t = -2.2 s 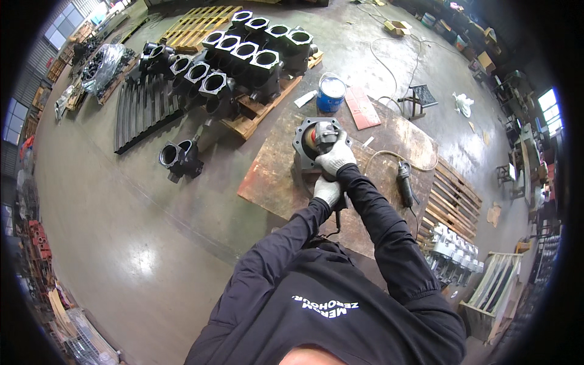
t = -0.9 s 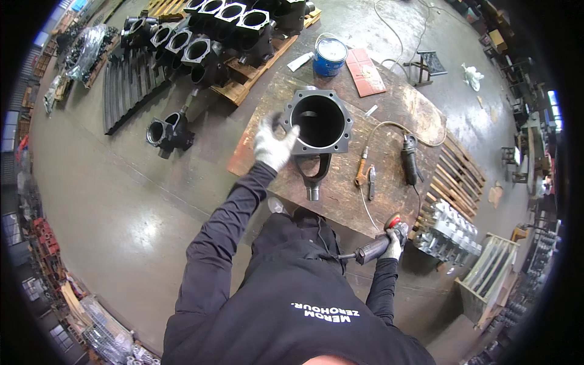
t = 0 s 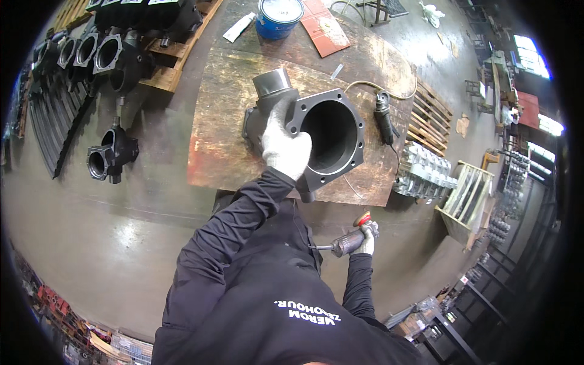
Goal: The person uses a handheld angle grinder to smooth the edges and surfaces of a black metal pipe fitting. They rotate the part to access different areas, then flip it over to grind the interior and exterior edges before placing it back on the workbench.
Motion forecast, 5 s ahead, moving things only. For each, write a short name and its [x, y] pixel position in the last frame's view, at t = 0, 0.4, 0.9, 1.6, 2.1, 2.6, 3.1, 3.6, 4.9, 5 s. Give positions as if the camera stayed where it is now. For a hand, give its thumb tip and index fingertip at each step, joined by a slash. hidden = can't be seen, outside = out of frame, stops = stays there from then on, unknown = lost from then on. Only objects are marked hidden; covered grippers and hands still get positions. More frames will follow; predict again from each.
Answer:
black metal pipe fitting: [303, 135] [304, 130] [317, 127] [309, 131] [283, 143] [282, 140] [292, 140] [289, 140] [280, 99] [278, 97]
angle grinder with red wire brush: [353, 240] [354, 232] [350, 233] [365, 203] [379, 165] [367, 168] stops
left hand: [299, 137]/[291, 98] [321, 139]/[316, 104] [313, 148]/[309, 108] [255, 142]/[238, 109] [213, 138]/[192, 110] [212, 138]/[191, 109] [221, 136]/[200, 102] [290, 177]/[281, 166] [233, 26]/[220, 23] [227, 25]/[214, 26]
right hand: [362, 226]/[364, 224] [363, 218]/[364, 215] [357, 219]/[358, 218] [366, 192]/[386, 196] [370, 168]/[388, 157] [360, 168]/[366, 155] [355, 178]/[364, 164] [276, 202]/[275, 195] [285, 182]/[285, 172] [283, 181]/[283, 173]

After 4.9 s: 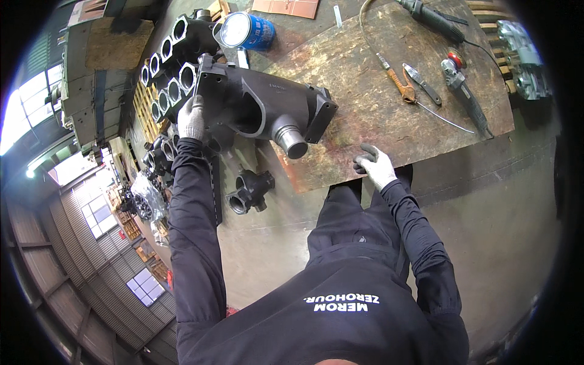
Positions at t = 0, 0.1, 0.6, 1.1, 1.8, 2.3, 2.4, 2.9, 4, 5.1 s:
black metal pipe fitting: [265, 106] [265, 104] [268, 126] [275, 137] [260, 161] [270, 154] [274, 152] [259, 141] [290, 157] [376, 104]
left hand: [198, 96]/[199, 96] [196, 98]/[199, 99] [203, 151]/[216, 151] [215, 172]/[226, 172] [212, 201]/[216, 196] [214, 194]/[220, 192] [217, 190]/[226, 189] [236, 173]/[247, 172] [270, 207]/[280, 205] [404, 156]/[400, 144]
right hand: [358, 158]/[362, 147] [359, 158]/[362, 147] [370, 151]/[373, 143] [360, 138]/[364, 133] [377, 154]/[377, 148] [373, 137]/[373, 131] [370, 129]/[369, 123] [270, 117]/[268, 106] [335, 184]/[336, 173] [409, 188]/[416, 177]

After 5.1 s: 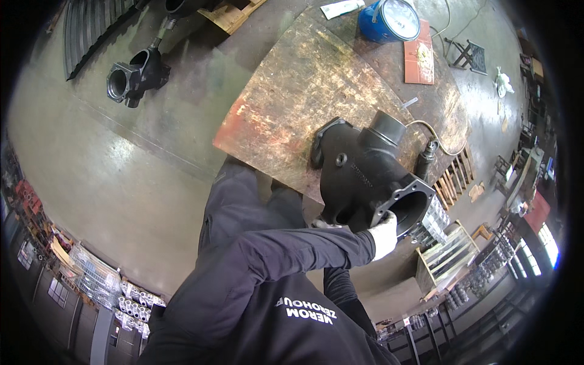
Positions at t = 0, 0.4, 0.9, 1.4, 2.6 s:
black metal pipe fitting: [367, 175] [364, 177] [372, 193] [368, 193] [356, 179]
left hand: [378, 243]/[377, 231] [384, 255]/[386, 244] [350, 193]/[364, 167] [338, 146]/[339, 136] [323, 124]/[321, 113]
right hand: [323, 229]/[327, 222] [314, 225]/[319, 221] [313, 223]/[318, 222] [308, 226]/[318, 217] [303, 218]/[308, 213]

